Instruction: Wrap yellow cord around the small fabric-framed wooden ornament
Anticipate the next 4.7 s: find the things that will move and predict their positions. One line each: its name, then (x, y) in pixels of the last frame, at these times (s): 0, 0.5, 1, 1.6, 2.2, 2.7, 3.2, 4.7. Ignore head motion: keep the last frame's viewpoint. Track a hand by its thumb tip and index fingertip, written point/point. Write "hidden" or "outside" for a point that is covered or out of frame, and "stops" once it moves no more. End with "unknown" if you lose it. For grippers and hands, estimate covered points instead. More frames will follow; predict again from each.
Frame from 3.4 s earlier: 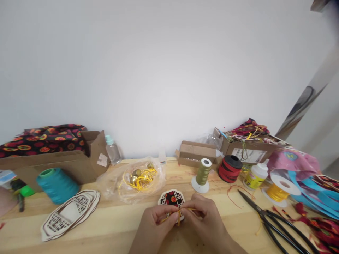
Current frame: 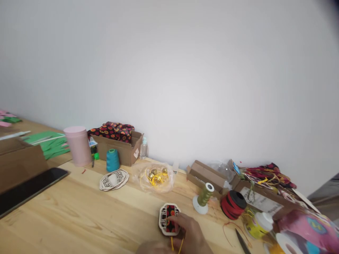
octagonal wooden ornament with fabric centre: (169, 219) (170, 228) (170, 238) (172, 209) (175, 207) stops
yellow cord: hidden hidden (179, 215) hidden hidden hidden (187, 218) (182, 213)

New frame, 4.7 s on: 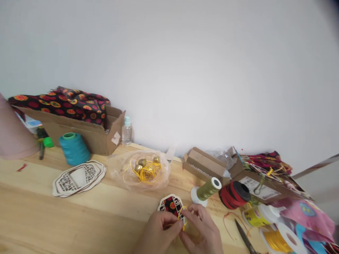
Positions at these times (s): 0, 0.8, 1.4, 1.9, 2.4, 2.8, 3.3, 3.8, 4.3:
yellow cord: (182, 219) (182, 218) (180, 219) (181, 220) (181, 219) (181, 218) (180, 219) (179, 216) (178, 211)
left hand: (184, 220)/(185, 234) (181, 218)/(186, 220) (178, 217)/(182, 225) (176, 217)/(182, 222) (180, 221)/(180, 223) (181, 221)/(181, 223) (178, 218)/(178, 214) (177, 218)/(178, 211) (177, 213)/(178, 213)
right hand: (186, 227)/(181, 212) (189, 219)/(185, 220) (188, 220)/(184, 221) (187, 221)/(182, 221) (189, 223)/(182, 219) (184, 222)/(175, 219) (207, 235)/(201, 237) (189, 225)/(191, 207) (182, 215)/(177, 217)

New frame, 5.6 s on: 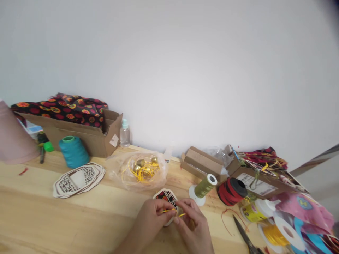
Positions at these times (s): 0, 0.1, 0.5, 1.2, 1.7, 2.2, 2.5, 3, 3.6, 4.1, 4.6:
left hand: (175, 211)/(177, 212) (175, 211)/(177, 212) (176, 213)/(179, 212) (177, 212)/(179, 210) (178, 215)/(179, 220) (178, 213)/(181, 219) (177, 214)/(180, 223) (178, 213)/(180, 209) (178, 212)/(180, 213) (179, 215)/(180, 219) (179, 213)/(179, 215)
right hand: (176, 217)/(174, 203) (176, 216)/(172, 205) (183, 212)/(176, 211) (185, 210)/(180, 212) (186, 212)/(181, 216) (187, 208)/(183, 212) (188, 211)/(183, 215) (188, 209)/(185, 214) (189, 209)/(185, 214) (189, 209)/(185, 213) (182, 213)/(181, 208)

